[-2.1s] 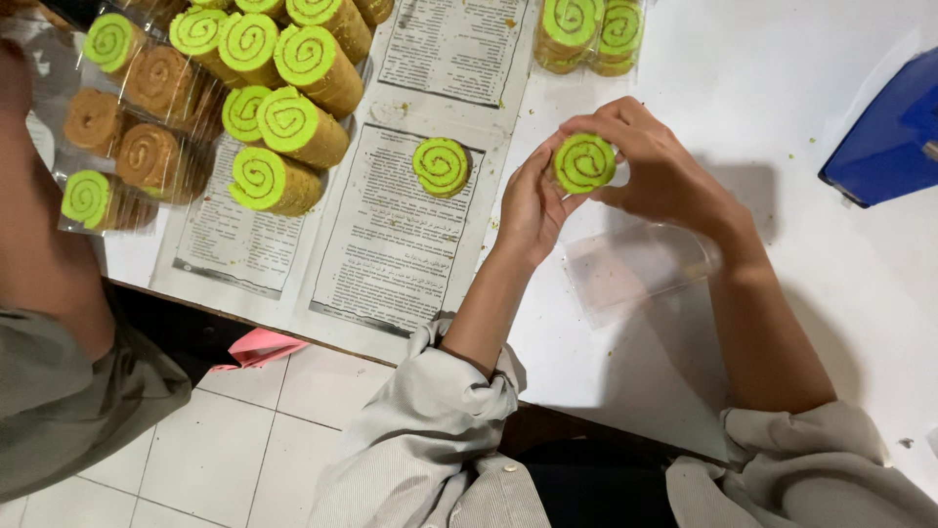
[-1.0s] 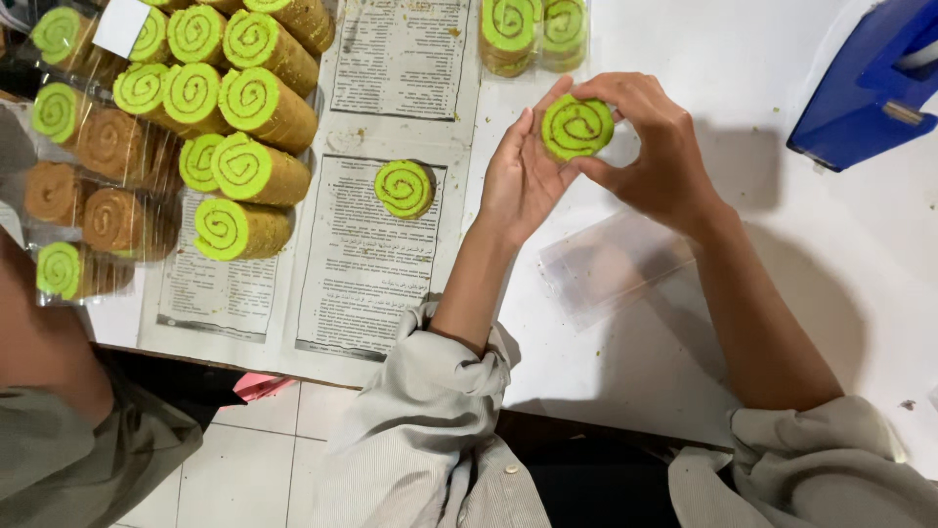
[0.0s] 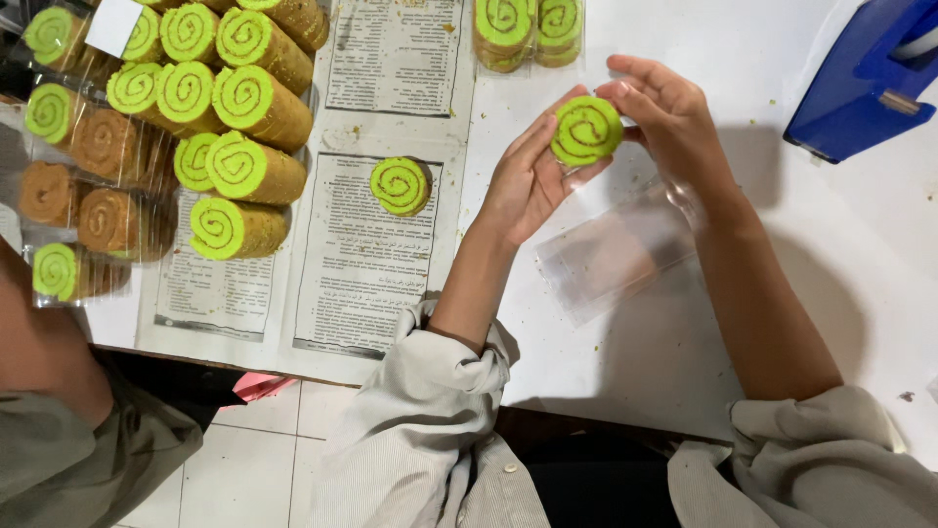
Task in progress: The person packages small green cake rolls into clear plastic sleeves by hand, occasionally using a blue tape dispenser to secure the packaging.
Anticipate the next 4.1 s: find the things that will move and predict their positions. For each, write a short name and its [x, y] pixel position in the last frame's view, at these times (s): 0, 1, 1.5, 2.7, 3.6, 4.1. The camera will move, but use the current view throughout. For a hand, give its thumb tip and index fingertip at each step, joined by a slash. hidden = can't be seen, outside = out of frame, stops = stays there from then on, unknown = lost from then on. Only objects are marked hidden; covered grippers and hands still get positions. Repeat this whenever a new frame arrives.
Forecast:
green spiral cake roll slice: [586, 131] [576, 134] [568, 131] [553, 117] [542, 114] [551, 113]
clear plastic sleeve: [586, 129] [576, 124] [569, 127] [555, 114] [545, 109] [555, 109]
left hand: [556, 119]/[582, 90] [545, 122]/[568, 96] [531, 113]/[559, 94] [546, 114]/[558, 102] [534, 109]/[544, 96] [546, 107]/[549, 81]
right hand: [613, 86]/[605, 67] [614, 96]/[608, 94] [599, 113]/[598, 111] [549, 151]/[576, 90] [570, 184]/[573, 162] [573, 120]/[579, 114]

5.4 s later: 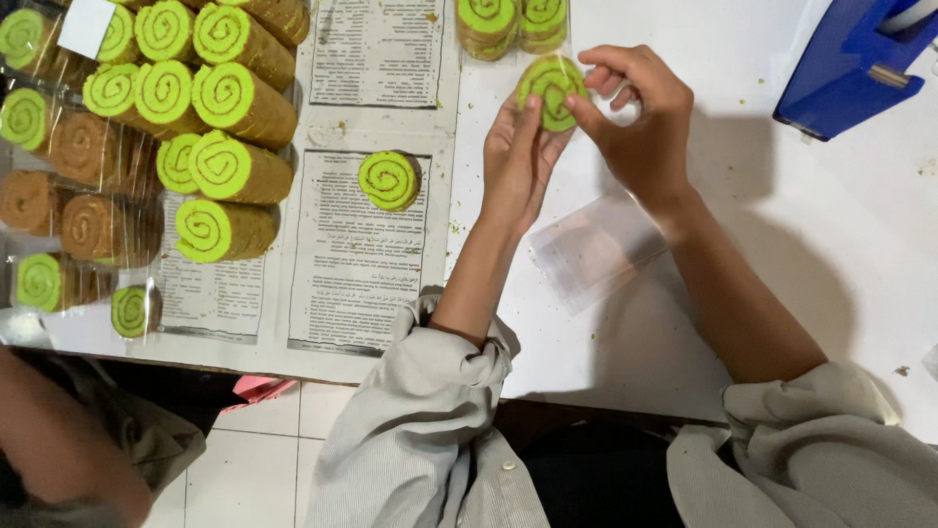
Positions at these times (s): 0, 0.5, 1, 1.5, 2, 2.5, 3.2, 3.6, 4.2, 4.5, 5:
green spiral cake roll slice: [553, 92] [556, 98] [551, 105] [546, 105] [552, 105] [673, 91] [701, 92] [691, 93] [584, 77] [549, 99] [543, 102]
clear plastic sleeve: [553, 91] [556, 96] [551, 104] [546, 104] [552, 104] [672, 89] [703, 95] [695, 94] [585, 79] [549, 100] [543, 102]
strip of clear tape: hidden hidden hidden hidden hidden hidden [919, 37] [874, 83] [631, 71] [568, 77] [557, 89]
left hand: [536, 99]/[545, 78] [540, 98]/[555, 79] [540, 96]/[552, 81] [542, 97]/[544, 80] [547, 99]/[543, 82] [671, 87]/[643, 74] [696, 89]/[681, 81] [685, 91]/[671, 82] [573, 74]/[561, 74] [541, 91]/[532, 73] [530, 98]/[522, 90]
right hand: [569, 95]/[581, 60] [584, 85]/[578, 75] [570, 91]/[574, 79] [562, 97]/[577, 75] [563, 103]/[581, 89] [885, 65]/[851, 62] [904, 62]/[896, 88] [871, 93]/[866, 121] [625, 74]/[666, 24] [567, 88]/[595, 35] [563, 86]/[563, 87]

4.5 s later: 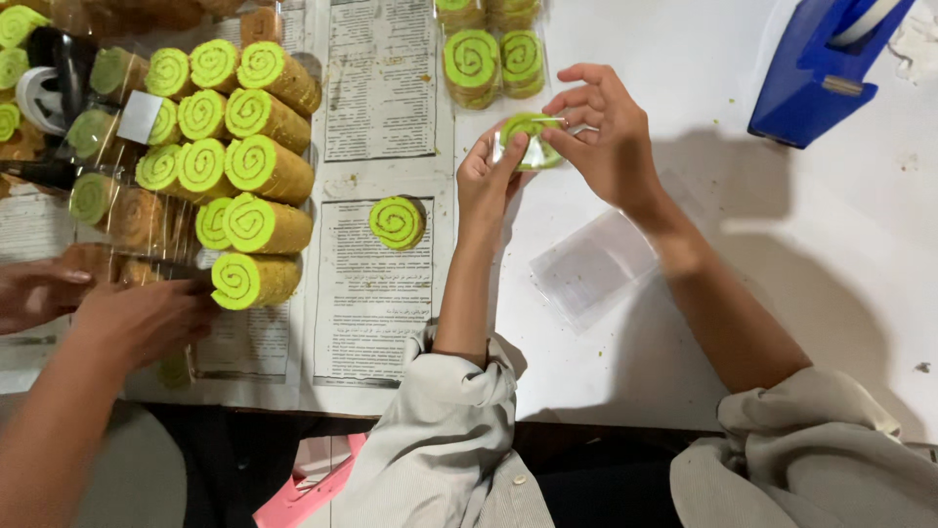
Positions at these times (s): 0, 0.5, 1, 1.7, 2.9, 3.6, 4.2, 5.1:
green spiral cake roll slice: [529, 141] [525, 144] [527, 142] [546, 148] [520, 52] stops
clear plastic sleeve: [529, 142] [525, 144] [527, 142] [546, 148] [520, 53] stops
strip of clear tape: [542, 122] [534, 132] [525, 140] hidden hidden hidden hidden hidden
left hand: [521, 135]/[514, 119] [513, 142]/[507, 135] [516, 141]/[512, 142] [538, 145]/[529, 135] [477, 93]/[426, 58] [466, 100]/[423, 68] stops
right hand: [543, 131]/[560, 85] [539, 129]/[539, 130] [527, 139]/[527, 139] [541, 133]/[548, 95] [532, 87]/[528, 56] [540, 103]/[534, 53] stops

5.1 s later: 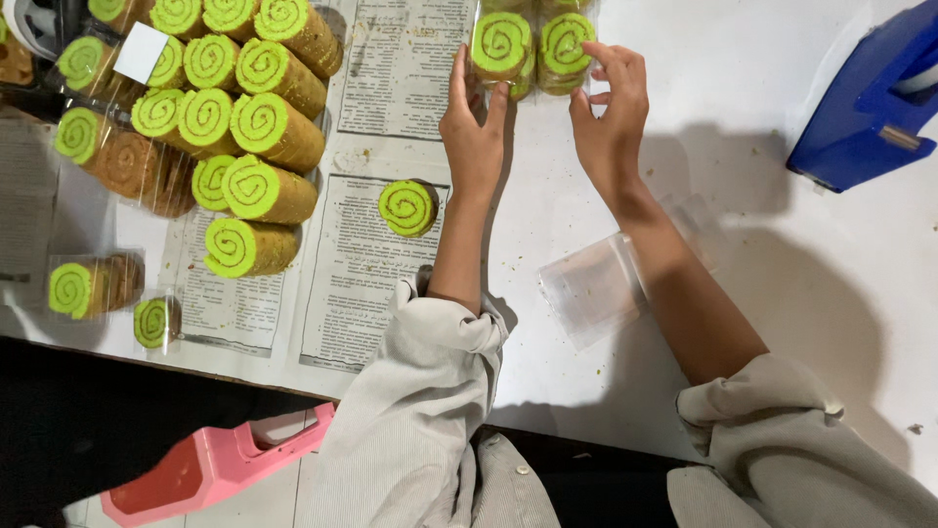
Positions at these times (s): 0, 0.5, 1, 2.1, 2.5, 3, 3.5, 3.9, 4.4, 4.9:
clear plastic sleeve: hidden hidden hidden [645, 249] [610, 222] [594, 200] [575, 152] [462, 112] [352, 183] [321, 151]
left hand: [503, 84]/[462, 45] [503, 84]/[463, 45] [503, 87]/[465, 46] [671, 266]/[659, 221] [598, 242]/[602, 221] [582, 213]/[584, 180] [561, 155]/[506, 129] [455, 148]/[458, 115] [319, 167]/[335, 154] [329, 167]/[326, 128]
right hand: [582, 95]/[579, 49] [586, 84]/[578, 46] [581, 96]/[579, 52] [591, 81]/[581, 58] [604, 209]/[593, 206] [612, 207]/[609, 199] [655, 128]/[630, 125] [526, 145]/[519, 131] [418, 235]/[408, 184] [418, 237]/[422, 187]

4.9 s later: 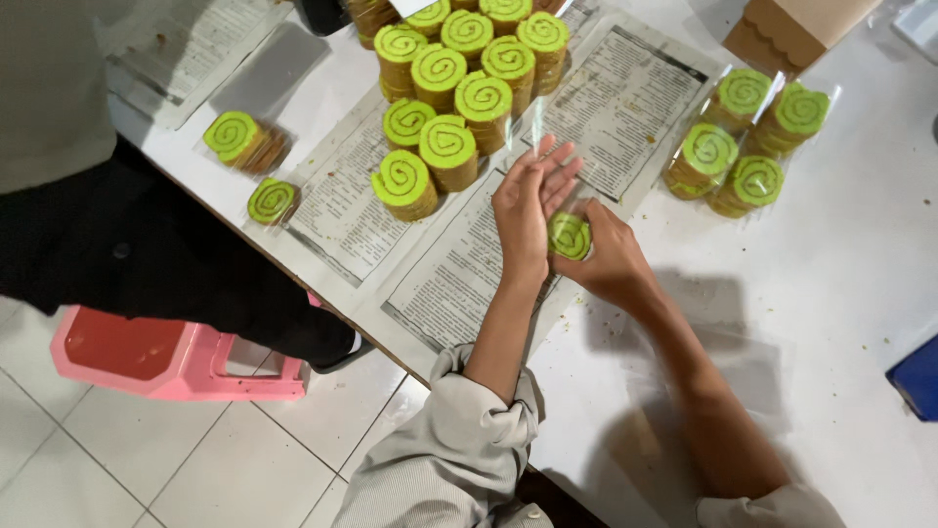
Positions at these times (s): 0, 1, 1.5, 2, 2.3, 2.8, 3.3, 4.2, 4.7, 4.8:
green spiral cake roll slice: [570, 236] [795, 264] [766, 270] [736, 258] [744, 248] [807, 240] [801, 226] [760, 251] [747, 233] [751, 233]
clear plastic sleeve: [536, 150] [723, 253] [719, 261] [726, 262] [737, 252] [804, 244] [800, 231] [762, 249] [751, 230] [751, 234]
left hand: [537, 165]/[550, 135] [710, 230]/[724, 222] [696, 235]/[717, 223] [697, 237]/[715, 231] [696, 231]/[722, 229] [777, 215]/[786, 212] [773, 212]/[790, 191] [771, 247]/[773, 222] [742, 215]/[752, 202] [733, 196]/[760, 200]
right hand: [549, 261]/[573, 222] [762, 289]/[810, 229] [746, 297]/[767, 242] [753, 291]/[755, 223] [756, 281]/[777, 207] [791, 278]/[859, 204] [786, 270]/[877, 194] [803, 233]/[817, 226] [795, 246]/[770, 235] [802, 250]/[778, 237]

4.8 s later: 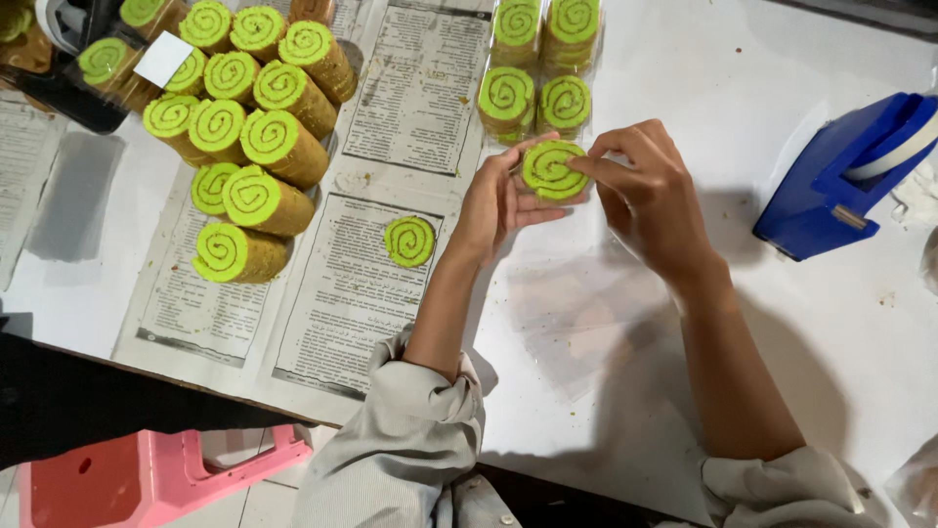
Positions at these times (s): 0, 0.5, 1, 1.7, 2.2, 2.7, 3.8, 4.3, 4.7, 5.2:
green spiral cake roll slice: [555, 170] [522, 151] [563, 169] [588, 154] [583, 161] [579, 166] [582, 165] [567, 170] [578, 167] [570, 170]
clear plastic sleeve: [555, 172] [525, 155] [563, 169] [589, 152] [583, 157] [579, 164] [583, 160] [567, 169] stops
left hand: [519, 145]/[557, 132] [513, 143]/[517, 124] [559, 169]/[561, 131] [575, 171]/[563, 130] [562, 157]/[570, 128] [569, 163]/[574, 135] [571, 162]/[571, 137] [559, 157]/[560, 140] stops
right hand: [605, 168]/[576, 166] [578, 237]/[546, 186] [578, 172]/[585, 157] [591, 171]/[624, 135] [613, 152]/[624, 127] [589, 168]/[605, 150] [601, 160]/[617, 145] [582, 170]/[593, 158] [584, 169]/[606, 154] [576, 173]/[600, 163]

